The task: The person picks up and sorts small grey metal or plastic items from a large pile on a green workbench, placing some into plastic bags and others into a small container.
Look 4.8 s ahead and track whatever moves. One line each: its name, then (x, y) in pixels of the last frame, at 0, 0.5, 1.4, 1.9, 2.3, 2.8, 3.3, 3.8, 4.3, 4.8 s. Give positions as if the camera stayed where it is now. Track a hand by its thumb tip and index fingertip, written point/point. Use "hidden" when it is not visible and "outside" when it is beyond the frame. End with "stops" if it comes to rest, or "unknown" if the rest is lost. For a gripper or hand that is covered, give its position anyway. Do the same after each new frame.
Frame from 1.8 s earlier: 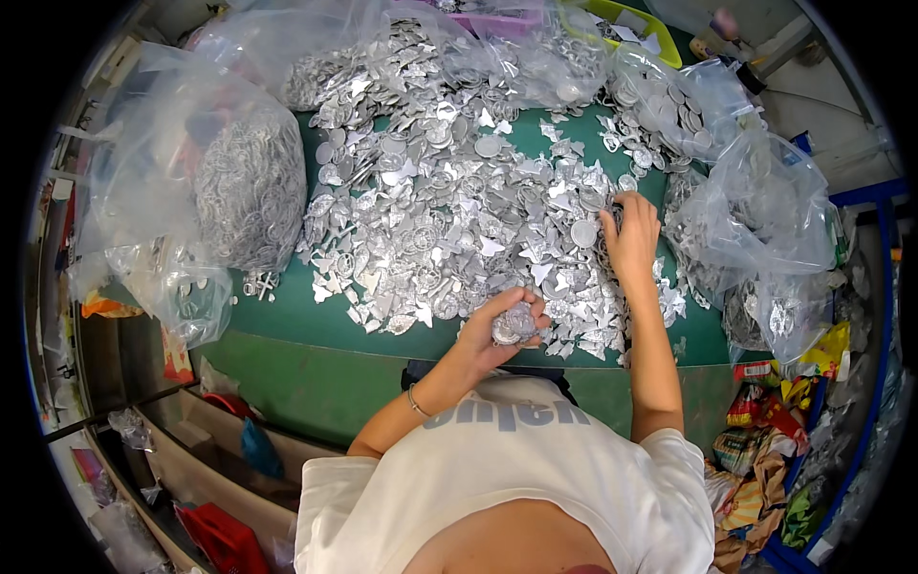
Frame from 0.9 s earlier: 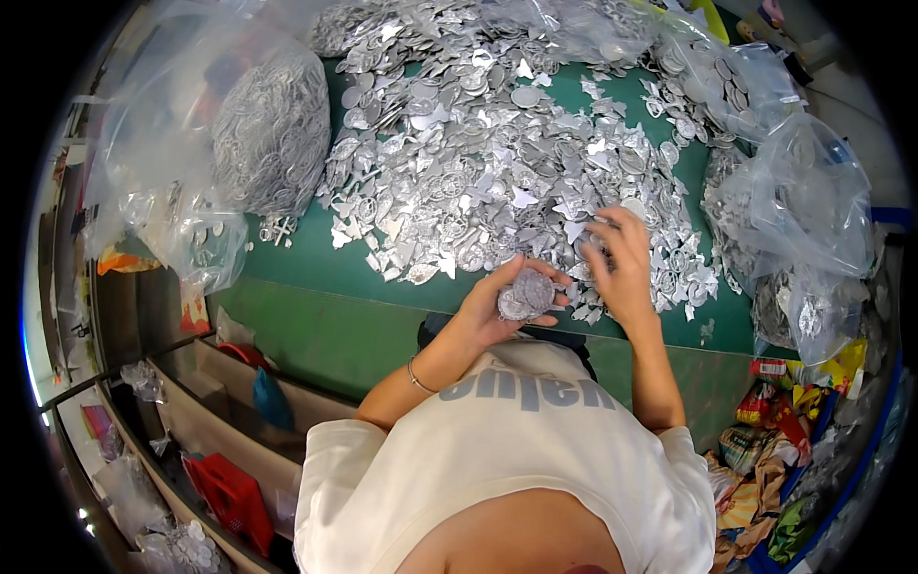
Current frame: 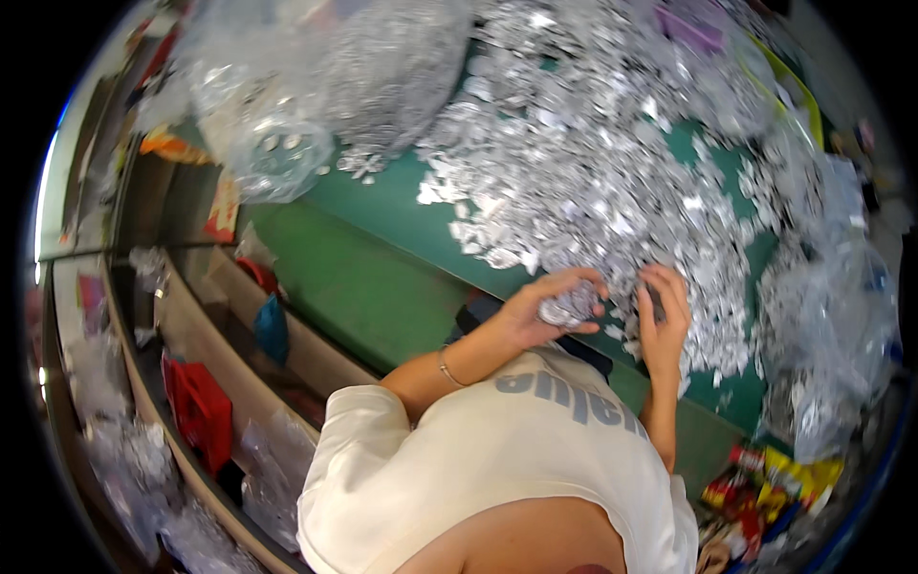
stack of round metal medallions: (568, 304) (470, 248) (282, 137) hidden hidden hidden hidden hidden hidden hidden
shiny embossed metal medallion: hidden hidden hidden hidden (583, 233) (421, 182) (298, 160) hidden hidden hidden
left hand: (570, 268)/(593, 276) (461, 216)/(469, 212) (259, 114)/(278, 106) (477, 236)/(480, 216) (530, 240)/(539, 204) (582, 250)/(586, 220) (289, 167)/(293, 163) (520, 177)/(526, 147) (537, 194)/(549, 175) (542, 219)/(548, 205)
right hand: (647, 288)/(647, 276) (640, 278)/(640, 268) (630, 280)/(631, 262) (548, 257)/(549, 218) (615, 209)/(624, 201) (662, 256)/(661, 223) (605, 250)/(613, 216) (589, 220)/(605, 189) (605, 215)/(615, 187) (650, 226)/(655, 215)

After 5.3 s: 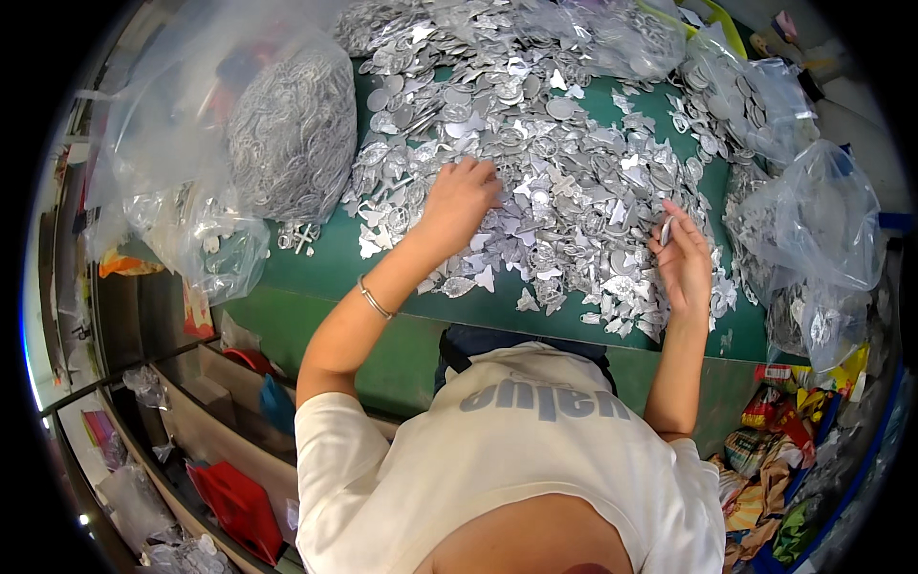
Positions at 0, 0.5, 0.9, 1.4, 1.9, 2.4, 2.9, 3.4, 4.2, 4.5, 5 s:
round grey metal disc: (666, 230) (672, 245) (676, 258) (681, 274) hidden hidden hidden hidden hidden hidden hidden
round grey metal disc: hidden (522, 187) (534, 203) (548, 222) (561, 241) (602, 254) (569, 263) hidden hidden hidden hidden
round grey metal disc: hidden hidden hidden hidden (600, 241) (621, 224) (598, 247) hidden hidden hidden hidden
left hand: (493, 205)/(500, 188) (505, 174)/(520, 173) (575, 253)/(575, 240) (614, 284)/(626, 265) (589, 235)/(591, 240) (620, 225)/(638, 212) (577, 220)/(596, 240) (628, 246)/(623, 199) (609, 226)/(624, 192) (572, 237)/(602, 216) (591, 186)/(596, 162)
right hand: (674, 219)/(664, 202) (625, 237)/(626, 230) (630, 230)/(631, 223) (684, 244)/(676, 229) (664, 229)/(648, 219) (654, 237)/(638, 220) (613, 248)/(613, 250) (641, 223)/(625, 202) (669, 227)/(677, 202) (670, 239)/(681, 233) (645, 187)/(667, 183)

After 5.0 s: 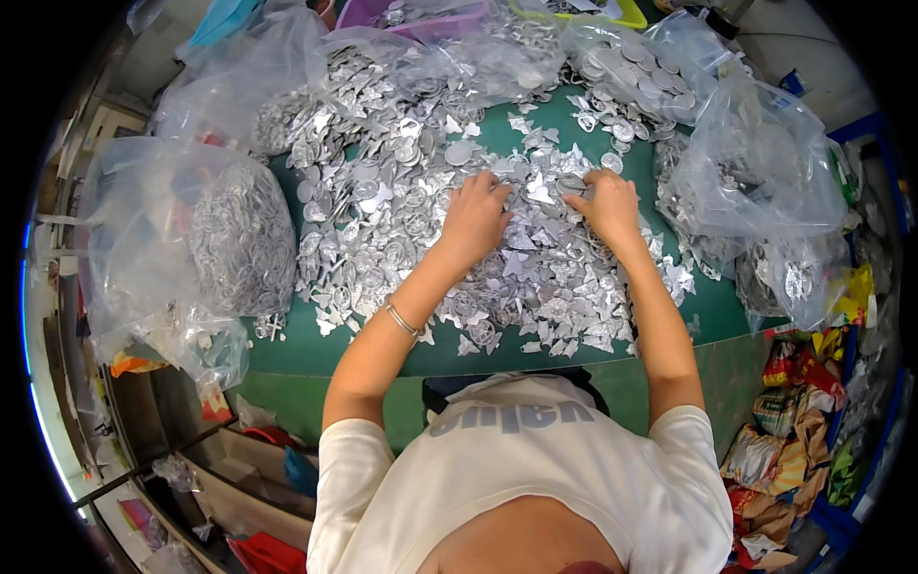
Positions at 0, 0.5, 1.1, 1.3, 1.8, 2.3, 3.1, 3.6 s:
round silver metal piece: hidden hidden hidden hidden hidden (596, 224) (864, 271) hidden
left hand: (509, 218)/(507, 193) (515, 209)/(506, 188) (476, 188)/(476, 193) (477, 216)/(474, 225) (435, 262)/(444, 267) (450, 277)/(463, 274) (501, 286)/(506, 261) (524, 275)/(530, 249)
right hand: (567, 199)/(590, 187) (561, 183)/(583, 177) (563, 179)/(580, 164) (583, 174)/(594, 155) (577, 163)/(590, 156) (594, 216)/(592, 204) (862, 273)/(857, 268) (819, 272)/(821, 272)

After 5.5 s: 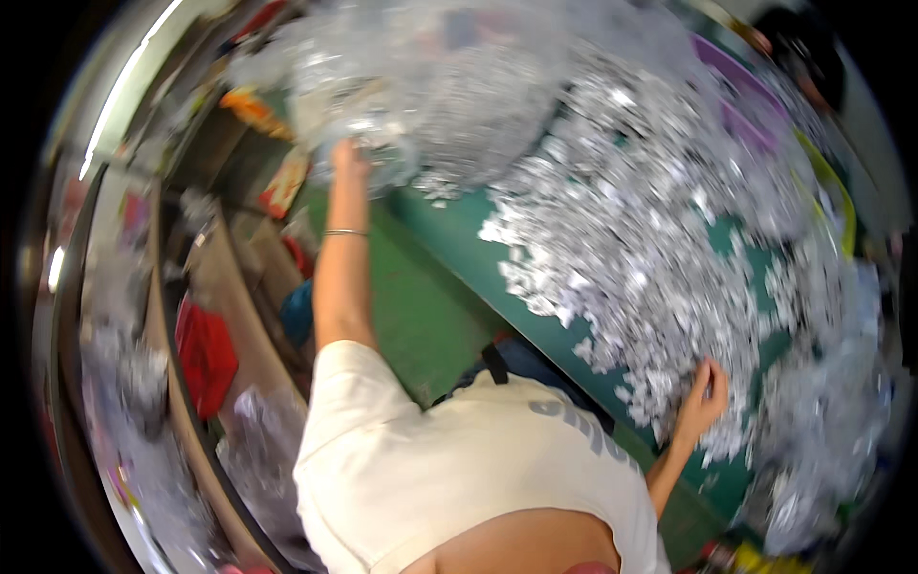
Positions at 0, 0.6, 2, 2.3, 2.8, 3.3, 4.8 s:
left hand: (355, 140)/(355, 140) (377, 159)/(373, 149) (401, 165)/(407, 159) (413, 164)/(399, 150) (408, 119)/(409, 120) (417, 112)/(416, 111) (384, 125)/(387, 124)
right hand: (708, 369)/(706, 361) (711, 371)/(711, 363) (716, 359)/(716, 354) (716, 358)/(716, 353) (713, 359)/(712, 355) (700, 366)/(700, 364) (752, 367)/(727, 312)

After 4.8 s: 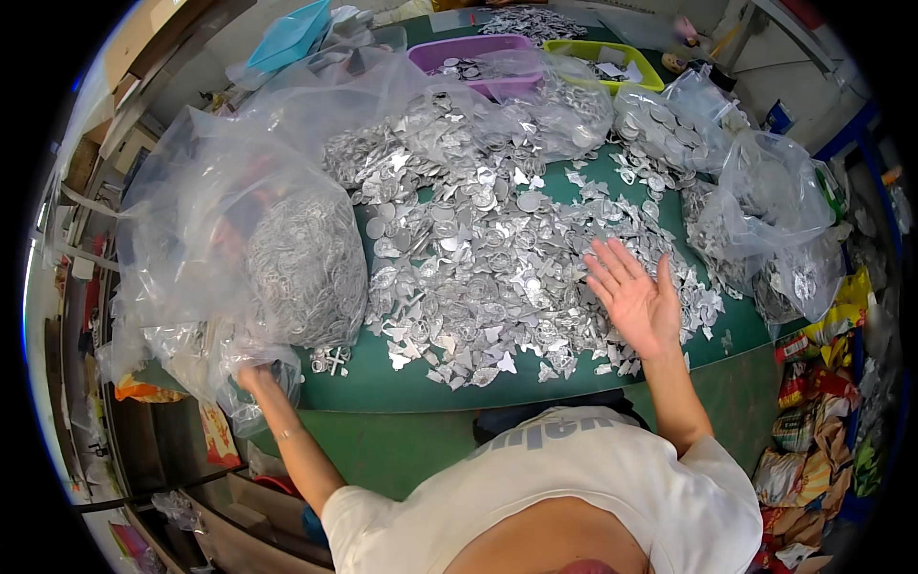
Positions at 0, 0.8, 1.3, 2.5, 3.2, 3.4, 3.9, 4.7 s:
round grey metal disc: hidden hidden hidden hidden (586, 228) (623, 218) hidden hidden
left hand: (238, 350)/(239, 347) (554, 324)/(553, 303) (541, 324)/(542, 307) (502, 299)/(503, 289) (498, 306)/(504, 294) (510, 311)/(510, 298) (537, 232)/(534, 206) (527, 201)/(529, 187)
right hand: (666, 252)/(609, 240) (642, 211)/(630, 205) (635, 233)/(634, 214) (602, 268)/(603, 254) (594, 217)/(597, 216) (633, 207)/(625, 212) (566, 254)/(581, 242) (619, 223)/(616, 237)

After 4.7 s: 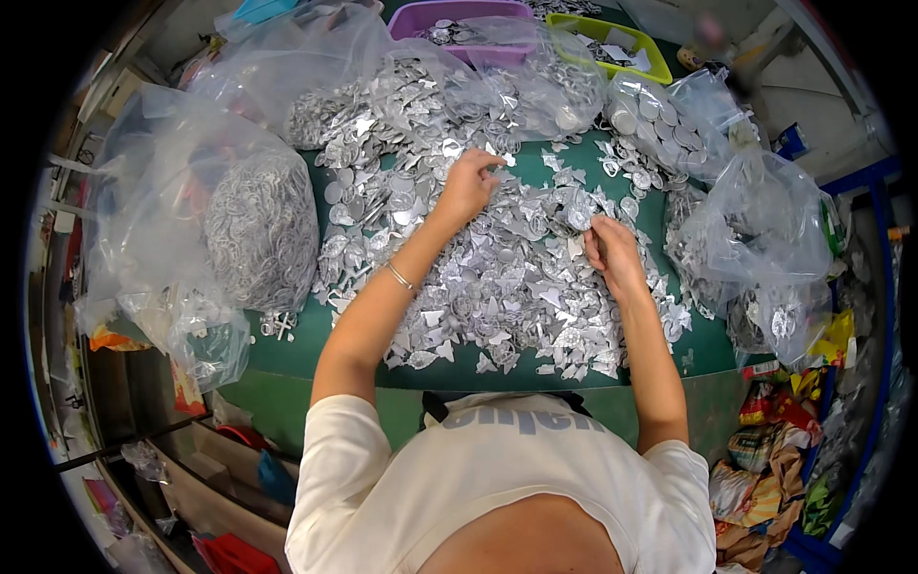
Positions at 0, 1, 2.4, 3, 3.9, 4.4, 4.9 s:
left hand: (498, 180)/(503, 166) (531, 222)/(538, 213) (529, 235)/(536, 225) (530, 237)/(541, 227) (541, 238)/(553, 227) (543, 244)/(551, 229) (545, 245)/(553, 226)
right hand: (594, 219)/(588, 234) (586, 227)/(575, 223) (574, 214)/(582, 213) (638, 222)/(630, 228) (653, 376)/(647, 381) (554, 250)/(560, 233) (539, 262)/(549, 235)

